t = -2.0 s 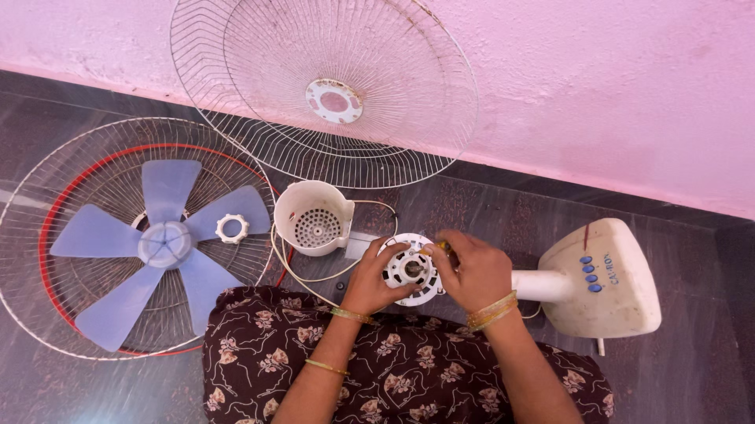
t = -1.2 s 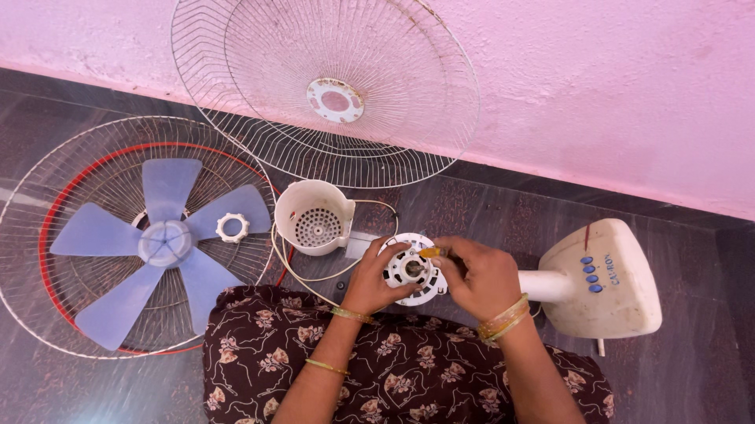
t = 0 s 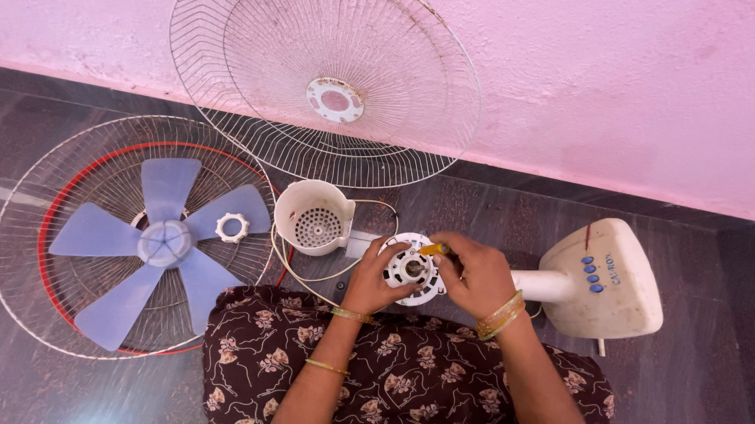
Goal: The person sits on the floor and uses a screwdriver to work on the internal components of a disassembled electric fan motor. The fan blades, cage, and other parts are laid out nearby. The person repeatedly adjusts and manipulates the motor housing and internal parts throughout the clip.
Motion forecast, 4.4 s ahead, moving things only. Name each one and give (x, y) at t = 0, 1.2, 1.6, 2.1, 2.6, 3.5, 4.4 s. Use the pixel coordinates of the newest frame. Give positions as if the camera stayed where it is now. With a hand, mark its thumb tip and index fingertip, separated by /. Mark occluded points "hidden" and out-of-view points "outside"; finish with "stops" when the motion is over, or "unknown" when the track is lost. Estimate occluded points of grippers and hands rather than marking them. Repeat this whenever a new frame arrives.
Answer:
right hand: (437, 257)/(435, 237) (433, 262)/(431, 244) (438, 262)/(434, 244) (433, 254)/(444, 249) (432, 241)/(455, 253) (432, 246)/(450, 245) (437, 251)/(438, 239)

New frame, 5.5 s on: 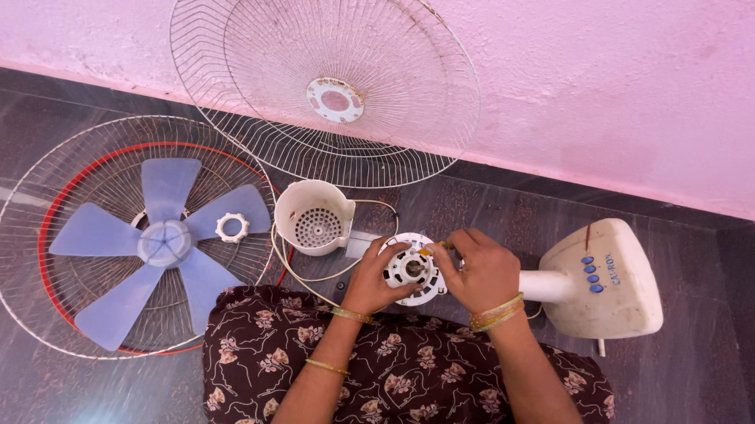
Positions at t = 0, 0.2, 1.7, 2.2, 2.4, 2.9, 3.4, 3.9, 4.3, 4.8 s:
yellow-handled screwdriver: (433, 249) (430, 244) (354, 198) (353, 200) (351, 199) (383, 199) (443, 233) (449, 236) stops
right hand: (431, 245)/(451, 251) (432, 249)/(444, 240) (361, 207)/(340, 195) (358, 211)/(352, 197) (361, 206)/(359, 195) (394, 207)/(396, 197) (452, 257)/(439, 240) (441, 268)/(437, 246) (432, 266)/(437, 242) (440, 266)/(440, 246)

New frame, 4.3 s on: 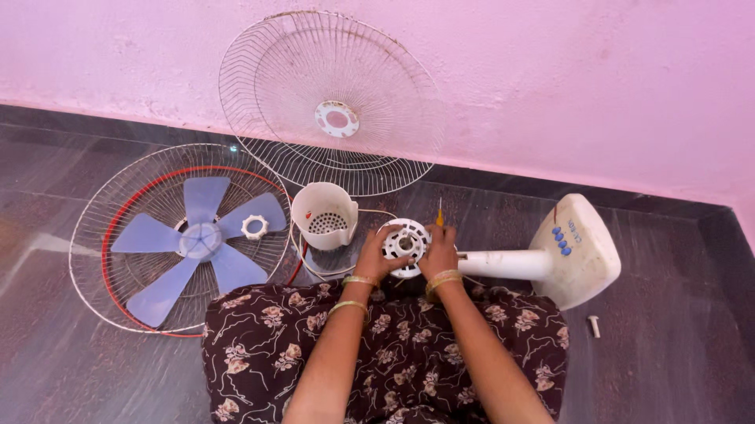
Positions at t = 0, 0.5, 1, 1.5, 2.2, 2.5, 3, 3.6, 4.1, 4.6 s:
yellow-handled screwdriver: (440, 218) (439, 217) (447, 220) (439, 206) (426, 210) (425, 210) (418, 213) stops
right hand: (426, 250)/(428, 227) (433, 248)/(431, 230) (433, 245)/(435, 216) (432, 206)/(426, 209) (414, 214)/(418, 208) (414, 214)/(419, 209) (408, 218)/(411, 208) (416, 216)/(422, 212) (406, 207)/(429, 220) (417, 212)/(428, 204)

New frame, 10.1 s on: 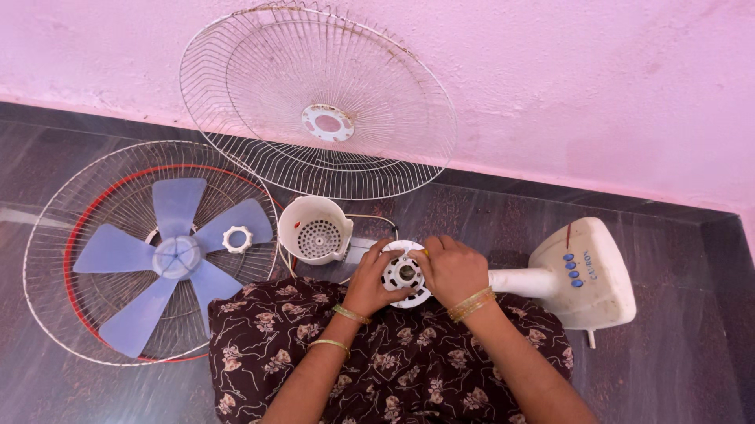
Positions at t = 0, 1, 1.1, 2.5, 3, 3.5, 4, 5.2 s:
right hand: (411, 252)/(432, 253) (416, 252)/(425, 252) (417, 254)/(421, 249) (427, 262)/(423, 240) (430, 256)/(434, 249) (421, 248)/(435, 251) (425, 263)/(433, 244) (434, 259)/(433, 247)

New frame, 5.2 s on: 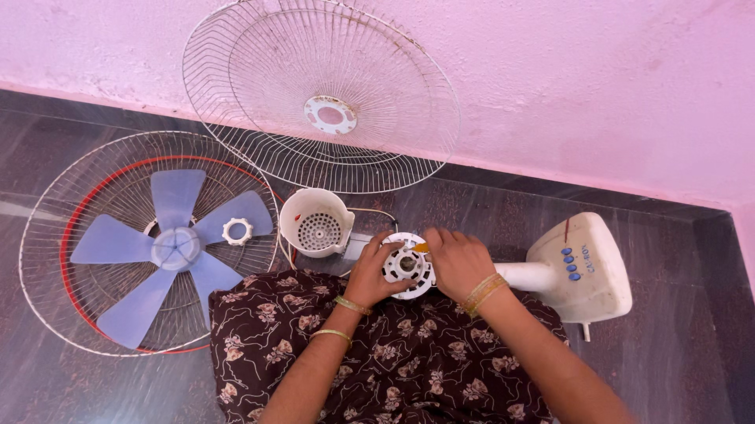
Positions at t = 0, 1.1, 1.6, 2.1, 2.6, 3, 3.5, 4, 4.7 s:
right hand: (435, 252)/(434, 240) (427, 257)/(430, 246) (421, 249)/(434, 245) (432, 261)/(420, 244) (425, 264)/(423, 254) (415, 251)/(427, 250) (430, 259)/(417, 246) (422, 257)/(419, 249) (422, 241)/(436, 245)

